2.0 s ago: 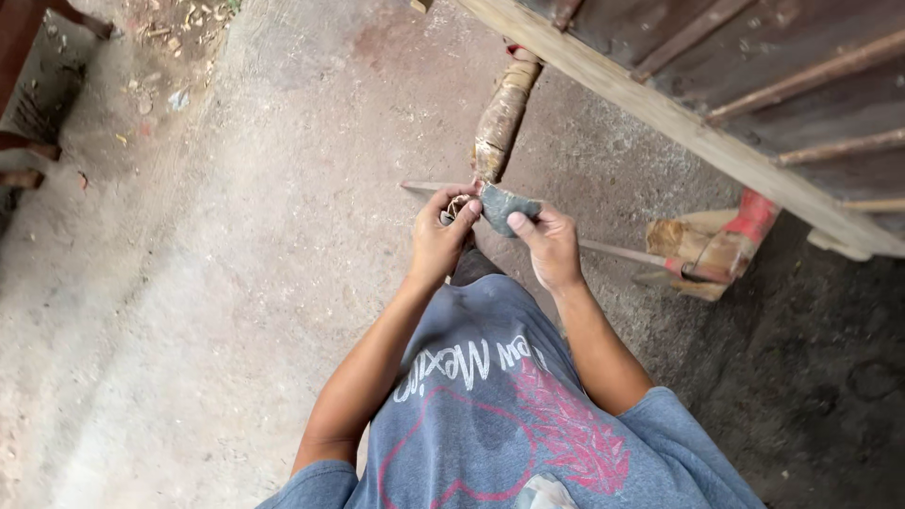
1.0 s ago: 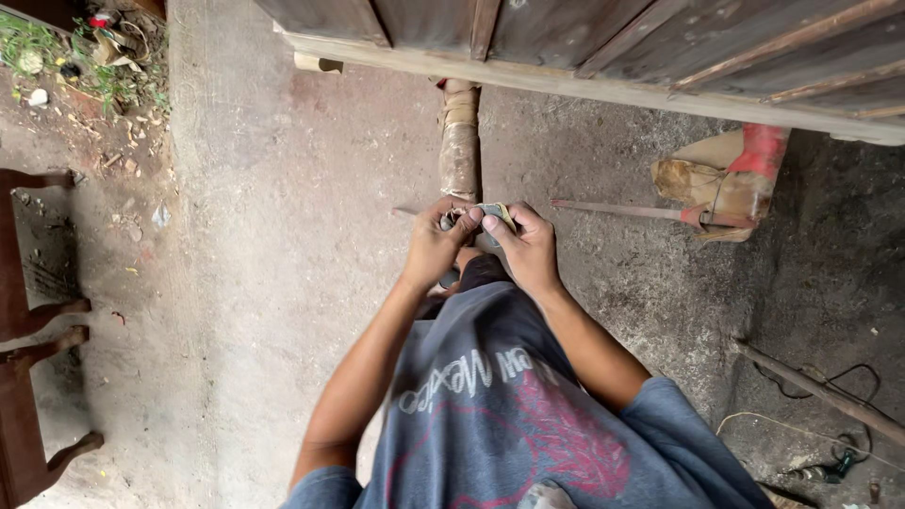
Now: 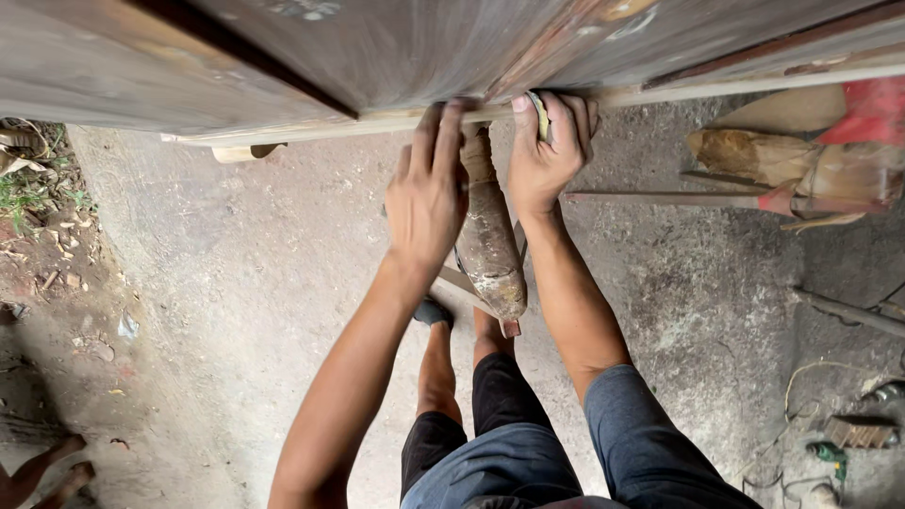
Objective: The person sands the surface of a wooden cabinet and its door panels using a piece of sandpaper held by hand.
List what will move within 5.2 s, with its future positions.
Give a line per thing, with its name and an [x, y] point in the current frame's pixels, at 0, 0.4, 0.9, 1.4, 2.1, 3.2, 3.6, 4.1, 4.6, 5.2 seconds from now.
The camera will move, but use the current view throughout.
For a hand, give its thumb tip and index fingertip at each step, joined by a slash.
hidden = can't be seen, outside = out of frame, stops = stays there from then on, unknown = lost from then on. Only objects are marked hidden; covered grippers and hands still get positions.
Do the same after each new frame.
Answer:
folded gray sandpaper piece: [539, 116] [542, 119] [546, 103] [538, 109] [539, 108] [553, 114] [537, 110] [542, 103] stops
crumpled bundle of sandpaper scraps: [456, 201] [453, 159] [451, 113] [448, 123] stops
left hand: [451, 160]/[454, 100] [449, 148]/[466, 101] [453, 133]/[472, 87] stops
right hand: [519, 94]/[531, 94] [521, 96]/[534, 100] [526, 83]/[537, 88] [523, 89]/[535, 100] [525, 88]/[537, 101] [535, 97]/[547, 106] [520, 93]/[531, 100] [528, 84]/[538, 92] [527, 89]/[538, 101] [528, 84]/[541, 103]

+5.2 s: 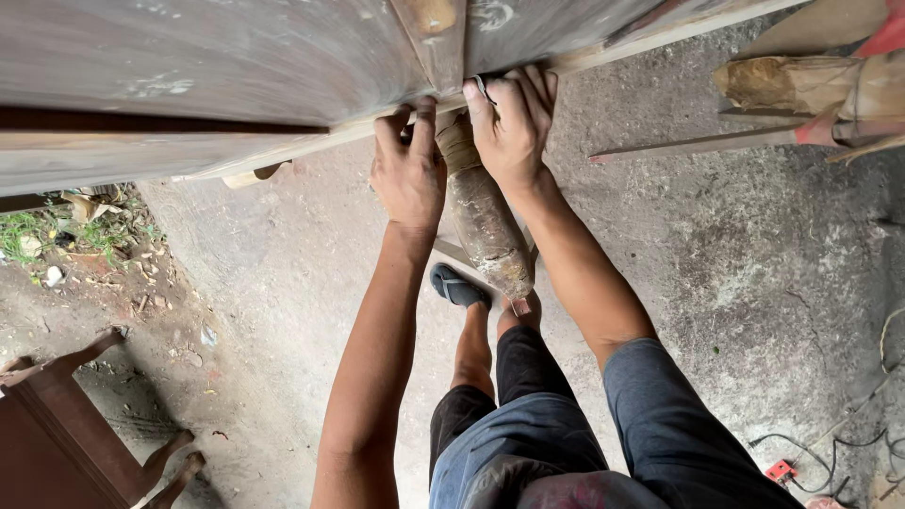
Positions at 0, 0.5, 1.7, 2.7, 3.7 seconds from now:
crumpled bundle of sandpaper scraps: [407, 130] [403, 124] [659, 235] hidden hidden
left hand: [419, 138]/[427, 95] [415, 134]/[427, 90] [612, 184]/[810, 46] unknown

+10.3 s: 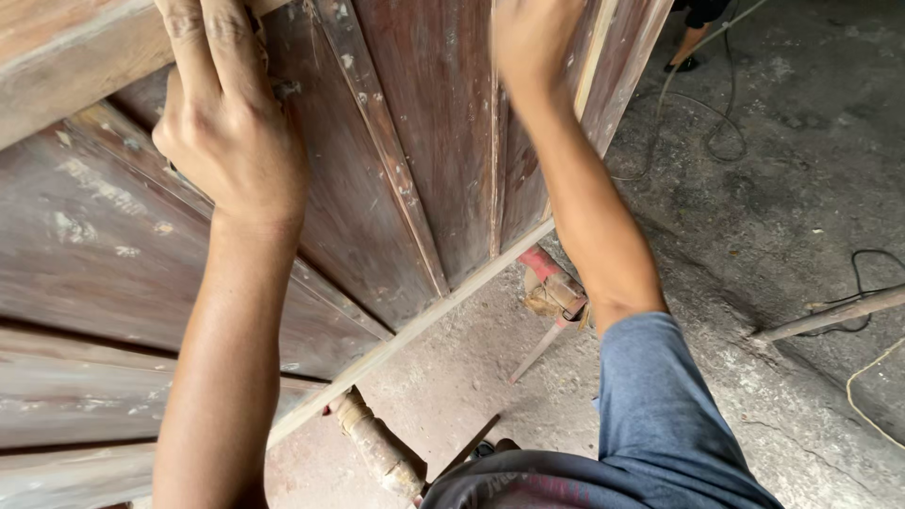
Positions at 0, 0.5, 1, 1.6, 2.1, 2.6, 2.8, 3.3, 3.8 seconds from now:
folded gray sandpaper piece: hidden hidden hidden hidden [441, 364] outside outside outside hidden
crumpled bundle of sandpaper scraps: [271, 78] hidden hidden hidden hidden hidden outside outside outside

